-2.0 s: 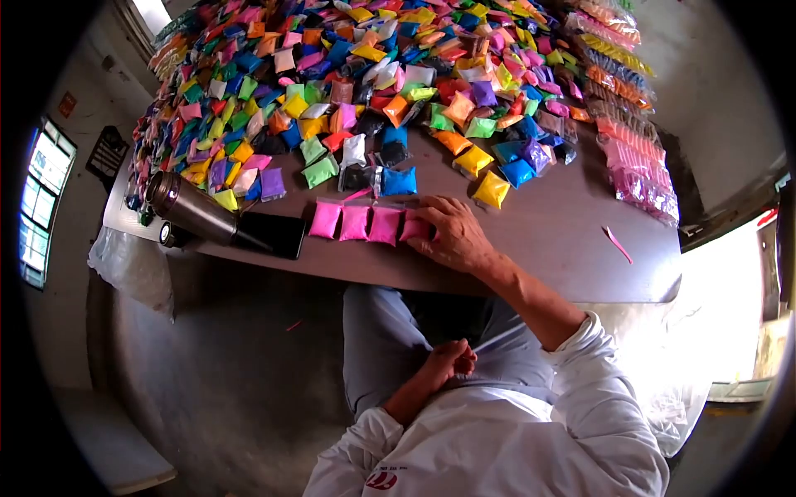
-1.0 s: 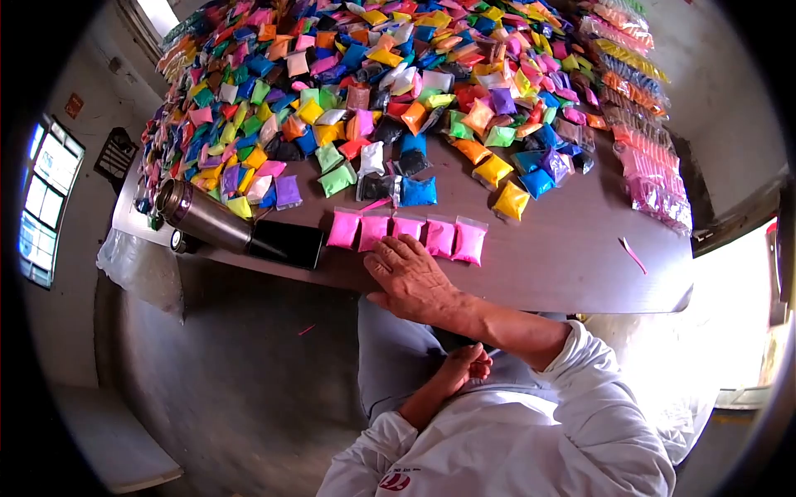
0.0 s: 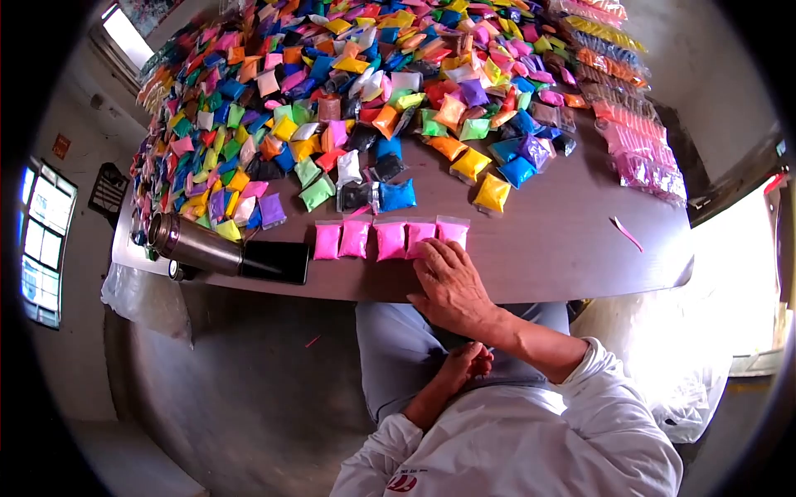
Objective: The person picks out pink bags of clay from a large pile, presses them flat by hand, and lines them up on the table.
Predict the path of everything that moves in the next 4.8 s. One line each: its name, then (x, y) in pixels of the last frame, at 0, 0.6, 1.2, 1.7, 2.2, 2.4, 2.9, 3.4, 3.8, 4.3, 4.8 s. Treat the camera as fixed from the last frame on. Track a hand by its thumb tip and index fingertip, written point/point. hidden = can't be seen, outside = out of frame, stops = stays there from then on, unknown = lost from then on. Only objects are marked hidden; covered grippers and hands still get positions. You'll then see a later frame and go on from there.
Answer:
pink clay bag: (453, 234) (452, 242) (449, 236) (453, 238) (460, 260) (484, 297) (482, 345) (482, 348) stops
right hand: (416, 297)/(418, 262) (454, 284)/(455, 256) (463, 282)/(461, 253) (468, 229)/(477, 214) (469, 262)/(476, 241) (493, 304)/(492, 284) (486, 348)/(490, 339) (506, 333)/(492, 338) (496, 341)/(494, 344) (491, 347)/(493, 348) (495, 340)/(495, 349)

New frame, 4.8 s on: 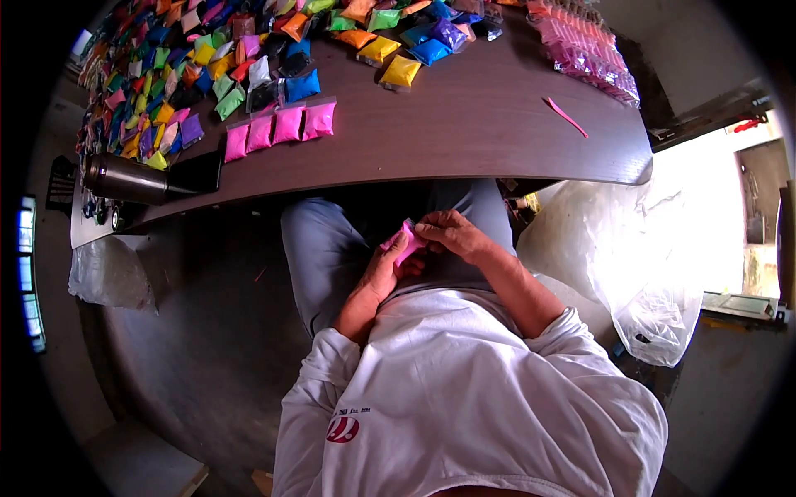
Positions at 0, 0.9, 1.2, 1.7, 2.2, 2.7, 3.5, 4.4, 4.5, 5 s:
right hand: (417, 226)/(420, 239) (417, 231)/(418, 228) (417, 234)/(416, 227) (418, 233)/(414, 224) (421, 234)/(416, 223) (423, 234)/(418, 226) (413, 232)/(412, 228) (413, 231)/(415, 228) (415, 229)/(418, 227) (444, 197)/(437, 211)

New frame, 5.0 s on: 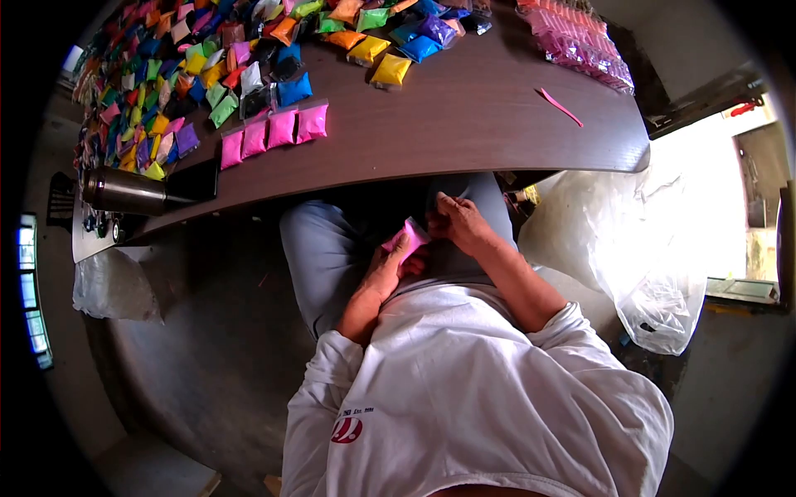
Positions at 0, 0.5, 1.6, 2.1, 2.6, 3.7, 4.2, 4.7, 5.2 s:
right hand: (441, 193)/(435, 207) (457, 214)/(451, 221) (424, 224)/(420, 233) (422, 230)/(418, 235) (430, 241)/(430, 246) (491, 197)/(487, 195) (434, 243)/(430, 228) (430, 237)/(427, 223) (431, 237)/(427, 225)

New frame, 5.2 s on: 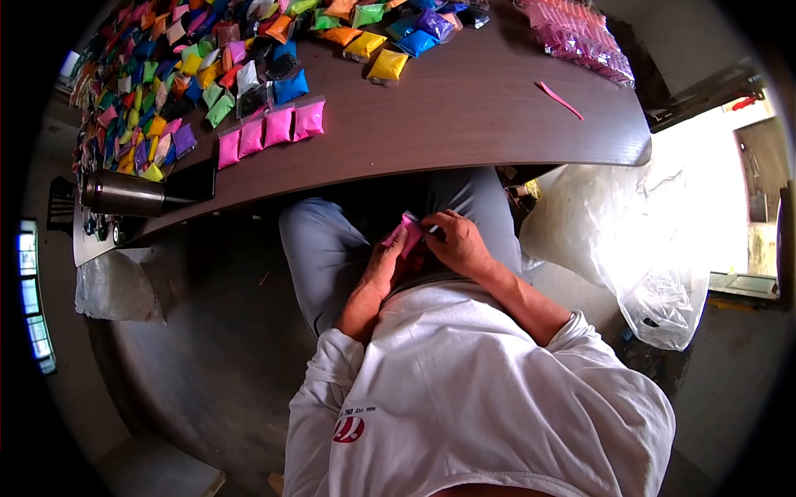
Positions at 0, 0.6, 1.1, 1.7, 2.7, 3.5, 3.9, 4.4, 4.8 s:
pink clay bag: (407, 234) (407, 237) (406, 234) (410, 233) (402, 162) (342, 115) stops
left hand: (400, 228)/(416, 235) (406, 231)/(421, 237) (406, 231)/(420, 240) (404, 229)/(422, 232) (398, 226)/(417, 243) (398, 230)/(414, 245) (397, 230)/(411, 244) (390, 232)/(405, 246) (396, 230)/(410, 241)
right hand: (431, 233)/(427, 221) (415, 223)/(412, 218) (424, 227)/(425, 223) (427, 211)/(437, 222) (413, 165)/(415, 148) (350, 109)/(351, 95) (345, 108)/(345, 93) (351, 95)/(358, 93) (277, 182)/(274, 171)

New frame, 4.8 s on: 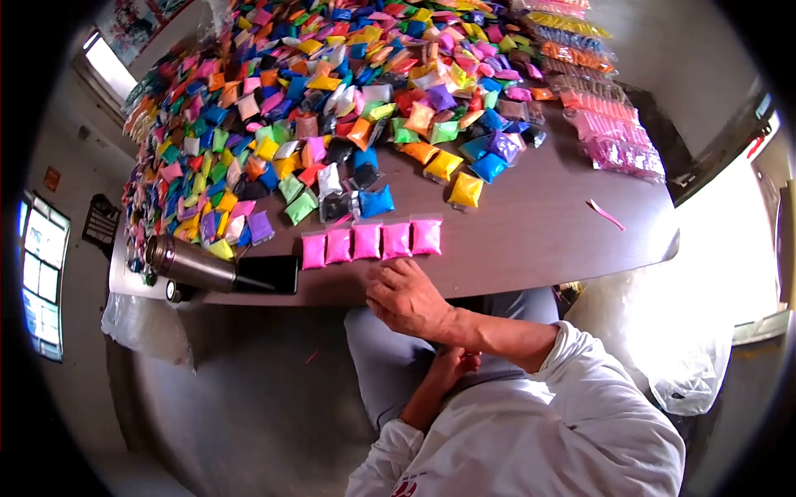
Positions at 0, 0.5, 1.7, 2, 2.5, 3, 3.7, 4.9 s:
pink clay bag: (519, 93) (519, 93) (527, 85) (541, 135) (504, 278) (470, 328) stops
left hand: (464, 337)/(474, 346) (462, 335)/(471, 345) (449, 327)/(462, 335) (458, 324)/(471, 333) (456, 326)/(469, 337) (457, 334)/(474, 335) (465, 335)/(477, 337) (468, 335)/(481, 342)
right hand: (376, 301)/(374, 291) (472, 204)/(473, 200) (533, 81)/(526, 86) (547, 126)/(537, 129) (509, 278)/(499, 280) (476, 332)/(471, 326) (477, 331)/(473, 329) (479, 333)/(476, 335)

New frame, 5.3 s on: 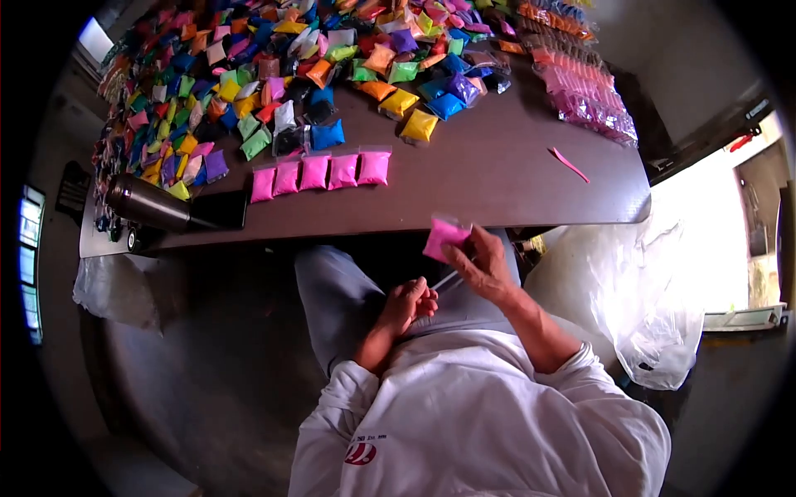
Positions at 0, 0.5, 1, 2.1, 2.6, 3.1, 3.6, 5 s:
pink clay bag: (445, 240) (407, 163) stops
pink clay bag: (506, 27) (506, 27) (506, 27) (506, 27) (503, 26) (486, 20) (489, 19) (497, 79)
pink clay bag: (478, 27) (478, 27) (478, 27) (478, 27) (478, 27) (475, 26) (476, 21) (491, 41)
left hand: (421, 278)/(427, 294) (417, 279)/(424, 294) (417, 281)/(424, 294) (398, 280)/(410, 287) (405, 271)/(416, 277) (399, 280)/(409, 285) (400, 273)/(412, 279) (431, 270)/(428, 268)
right hand: (448, 249)/(453, 240) (412, 160)/(418, 144) (425, 157)/(422, 146) (500, 34)/(499, 26) (502, 30)/(506, 26) (493, 22)/(496, 18) (488, 23)/(486, 29) (506, 75)/(498, 73)

